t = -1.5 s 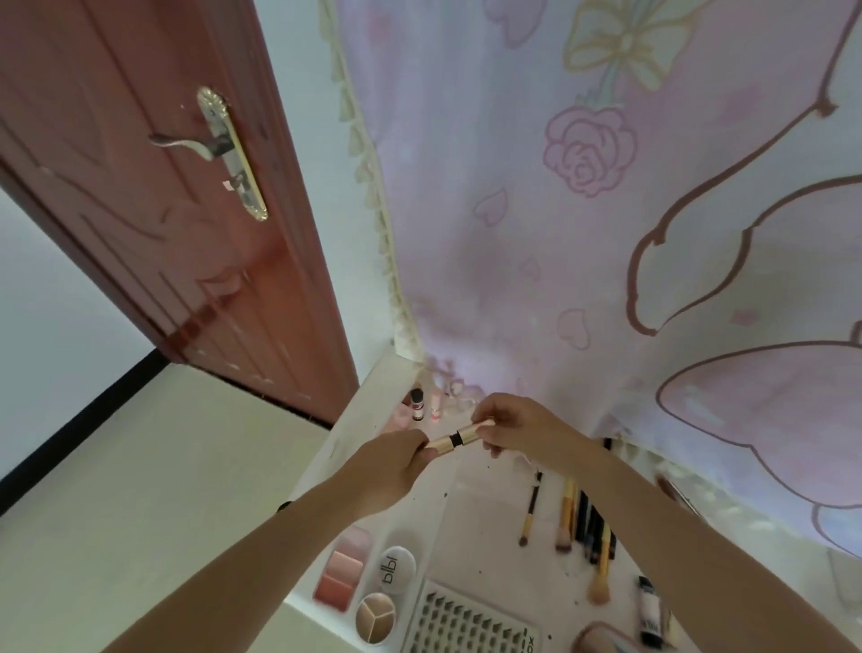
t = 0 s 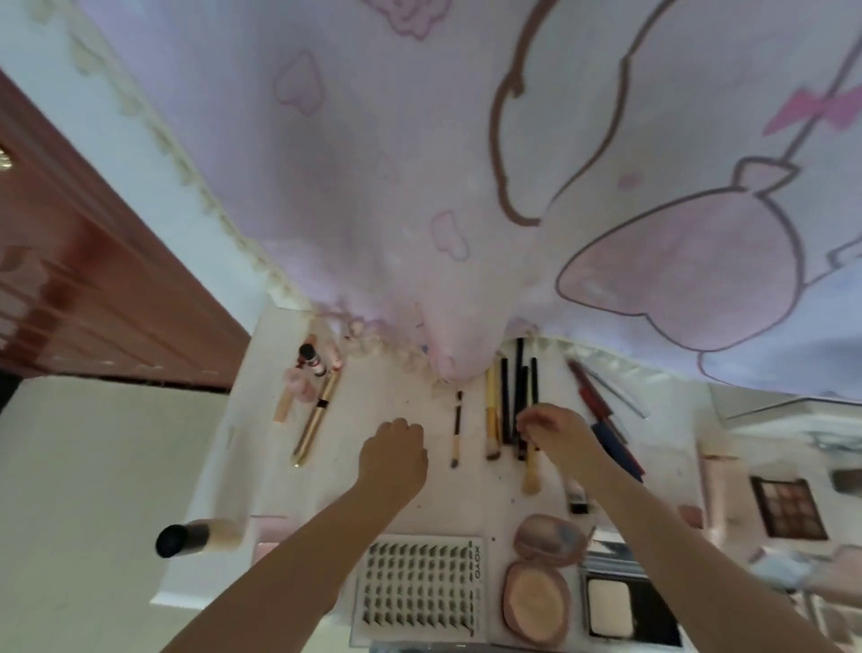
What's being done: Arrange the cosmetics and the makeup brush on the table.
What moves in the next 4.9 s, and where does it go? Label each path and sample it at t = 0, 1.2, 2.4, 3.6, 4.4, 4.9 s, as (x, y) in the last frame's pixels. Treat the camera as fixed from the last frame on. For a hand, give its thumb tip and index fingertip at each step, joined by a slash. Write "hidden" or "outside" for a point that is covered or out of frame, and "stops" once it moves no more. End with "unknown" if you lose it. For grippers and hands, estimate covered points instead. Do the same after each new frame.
small pale pink bottle with black cap: (576, 493) (598, 435) (531, 301) (707, 130) (657, 163) (570, 227)
left hand: (422, 437)/(415, 428) (523, 436)/(519, 416) (512, 314)/(519, 312) (633, 92)/(581, 180) (569, 151)/(587, 181) (513, 203)/(519, 231)
right hand: (528, 432)/(511, 431) (602, 422)/(601, 423) (623, 286)/(613, 323) (690, 103)/(701, 156) (691, 103)/(648, 201) (575, 199)/(577, 231)

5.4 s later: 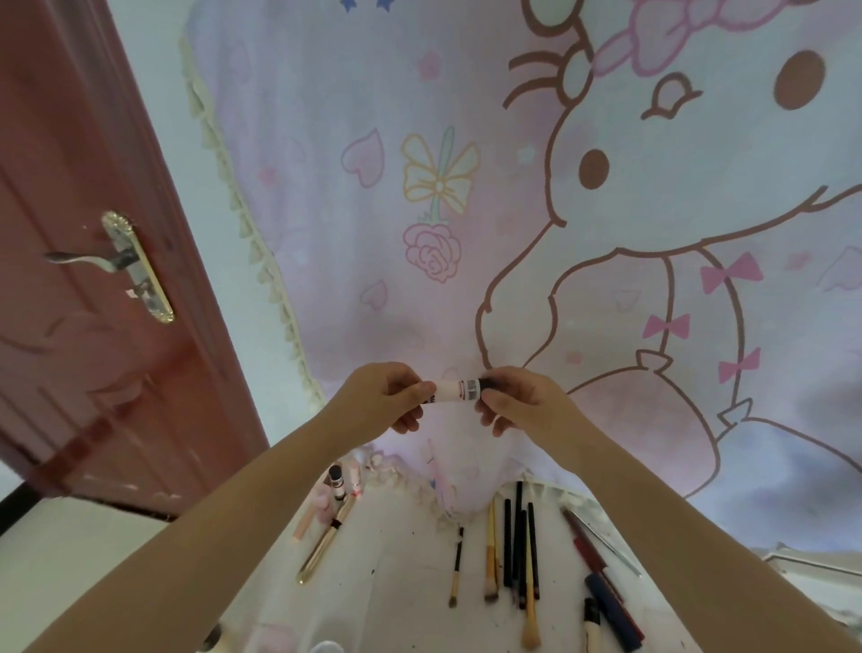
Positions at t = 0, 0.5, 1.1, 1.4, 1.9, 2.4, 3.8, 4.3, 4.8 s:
small pale pink bottle with black cap: (455, 390) (390, 450) (379, 508) (372, 495) (364, 491) stops
navy blue cosmetic stick: (613, 611) (613, 611) hidden hidden hidden hidden (593, 576) (436, 471) (429, 521)
left hand: (432, 383)/(431, 397) (371, 448)/(372, 465) (342, 530)/(340, 528) (334, 555)/(326, 539) (331, 564)/(323, 538) (421, 571)/(414, 536) (559, 566)/(549, 524) (417, 462)/(427, 470) (404, 537)/(406, 529)
right hand: (479, 395)/(468, 388) (404, 444)/(401, 443) (390, 503)/(385, 500) (372, 485)/(372, 485) (361, 489)/(364, 473) (525, 573)/(525, 582) (597, 589)/(593, 583) (554, 503)/(540, 488) (442, 521)/(432, 511)

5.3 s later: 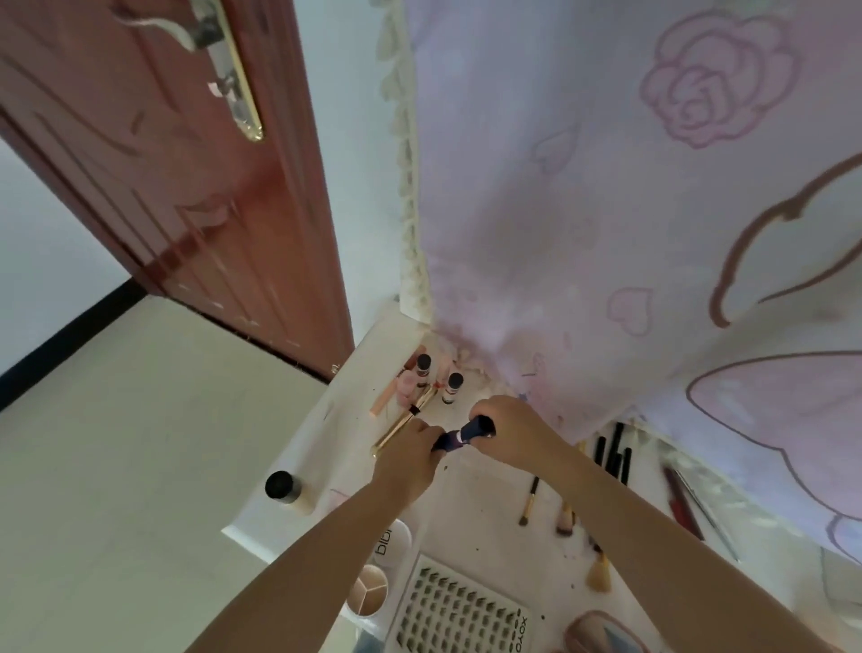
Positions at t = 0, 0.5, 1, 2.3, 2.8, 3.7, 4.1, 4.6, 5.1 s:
navy blue cosmetic stick: (462, 435) (444, 415) (434, 407) stops
beige concealer tube with black cap: hidden hidden hidden (691, 588) (579, 464) (669, 433) (673, 454) (708, 447) (753, 389)
left hand: (443, 440)/(442, 432) (410, 435)/(414, 416) (402, 432)/(405, 420) (590, 531)/(596, 491) (539, 420)/(558, 466) (637, 391)/(626, 420) (634, 408)/(627, 455) (689, 445)/(681, 463) (712, 393)/(722, 377)
right hand: (474, 435)/(474, 435) (443, 408)/(447, 396) (431, 396)/(433, 383) (682, 568)/(686, 557) (590, 405)/(600, 466) (662, 382)/(686, 429) (709, 392)/(718, 471) (731, 420)/(744, 451) (799, 373)/(771, 410)

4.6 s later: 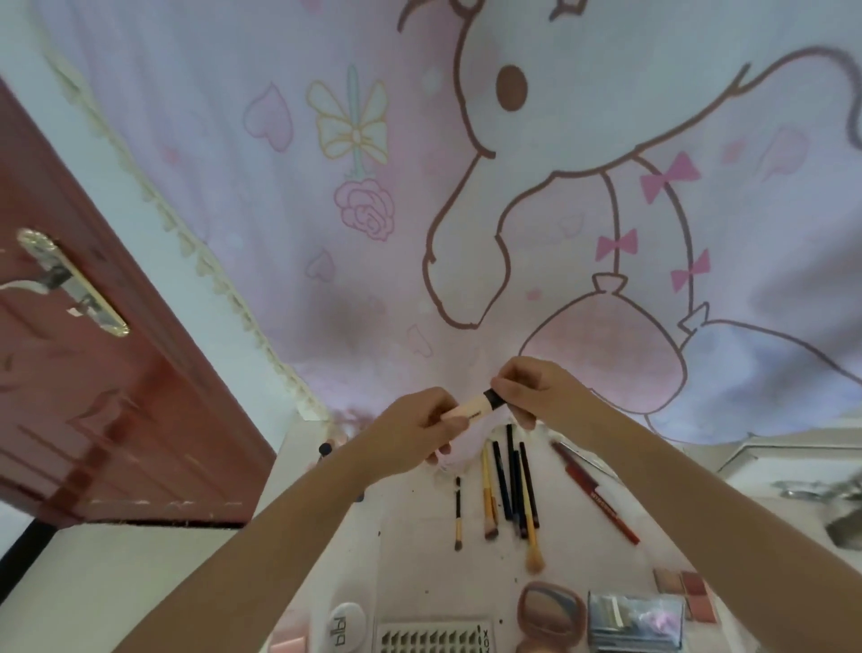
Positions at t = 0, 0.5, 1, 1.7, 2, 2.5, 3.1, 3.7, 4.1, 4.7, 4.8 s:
beige concealer tube with black cap: (474, 407) (471, 359) (485, 383) (450, 402) (417, 425) (377, 513) (350, 507) stops
left hand: (467, 411)/(462, 425) (453, 372)/(460, 360) (466, 389)/(475, 369) (427, 409)/(436, 390) (392, 439)/(403, 428) (363, 521)/(365, 509) (293, 507)/(300, 497) (313, 512)/(320, 500) (457, 519)/(458, 498) (522, 523)/(505, 483) (530, 515)/(513, 472)
right hand: (484, 383)/(494, 398) (488, 339)/(487, 366) (509, 374)/(511, 389) (475, 389)/(466, 396) (448, 421)/(436, 413) (381, 499)/(377, 495) (342, 494)/(341, 484) (366, 490)/(348, 471) (550, 493)/(548, 494) (600, 483)/(607, 485) (613, 473)/(617, 484)

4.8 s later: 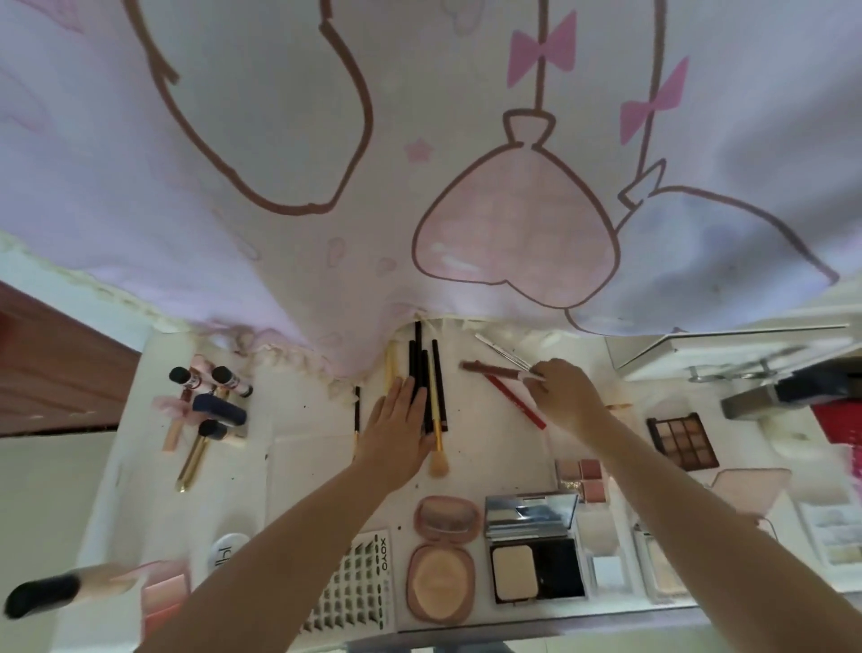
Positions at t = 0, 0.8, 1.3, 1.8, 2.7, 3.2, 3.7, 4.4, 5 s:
brown makeup pen with white cap: (501, 372) (372, 307) (323, 280) (313, 268) (266, 306) (246, 419) (253, 443) stops
black eyebrow pencil with cap: (426, 392) (426, 392) (426, 392) (426, 392) (426, 392) hidden hidden hidden (427, 375)
left hand: (434, 423)/(419, 376) (357, 324)/(337, 363) (278, 317)/(257, 304) (276, 332)/(244, 321) (234, 365)/(204, 358) (221, 436)/(221, 436) (239, 455)/(234, 466) (265, 461)/(265, 447) (336, 446)/(328, 414)
right hand: (526, 373)/(531, 382) (412, 223)/(388, 230) (364, 294)/(350, 251) (344, 222)/(345, 278) (305, 272)/(308, 305) (261, 383)/(253, 380) (313, 405)/(308, 392) (380, 394)/(369, 385) (405, 405)/(409, 405)

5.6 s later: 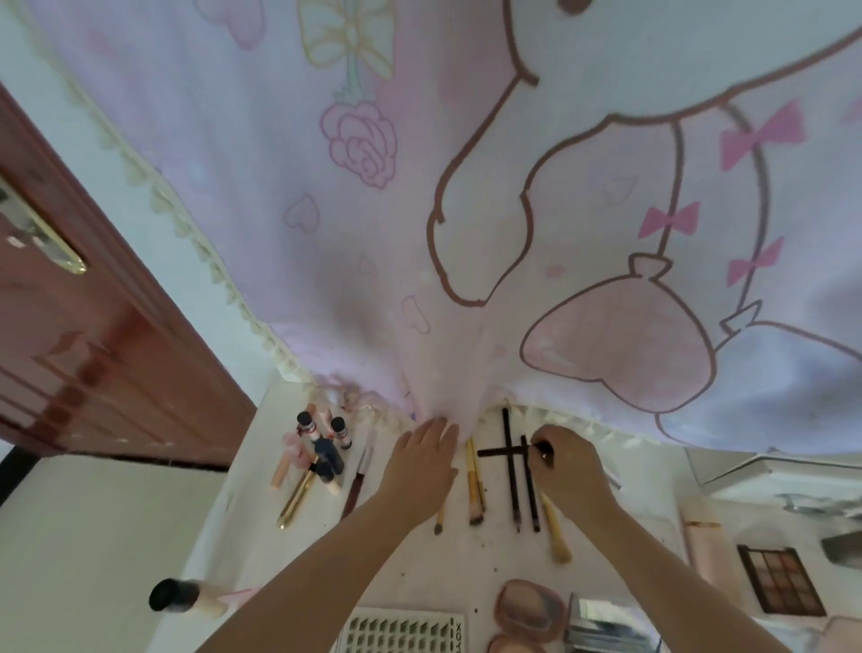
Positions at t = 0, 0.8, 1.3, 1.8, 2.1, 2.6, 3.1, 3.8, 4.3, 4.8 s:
black eyebrow pencil with cap: (516, 450) (455, 349) (456, 374) (391, 421) (375, 426) (377, 437) (384, 465) (375, 479) (377, 477) (376, 465)
left hand: (453, 457)/(455, 412) (425, 354)/(423, 351) (419, 386)/(412, 382) (353, 437)/(345, 447) (340, 439)/(341, 440) (343, 453)/(341, 453) (367, 476)/(360, 478) (337, 488)/(329, 494) (358, 507)/(347, 508) (364, 493)/(359, 502)
right hand: (533, 445)/(528, 451) (595, 333)/(583, 331) (524, 360)/(511, 358) (442, 398)/(430, 397) (411, 404)/(399, 403) (403, 415)/(393, 417) (396, 431)/(387, 437) (395, 439)/(378, 435) (396, 488)/(405, 487) (413, 494)/(413, 503)

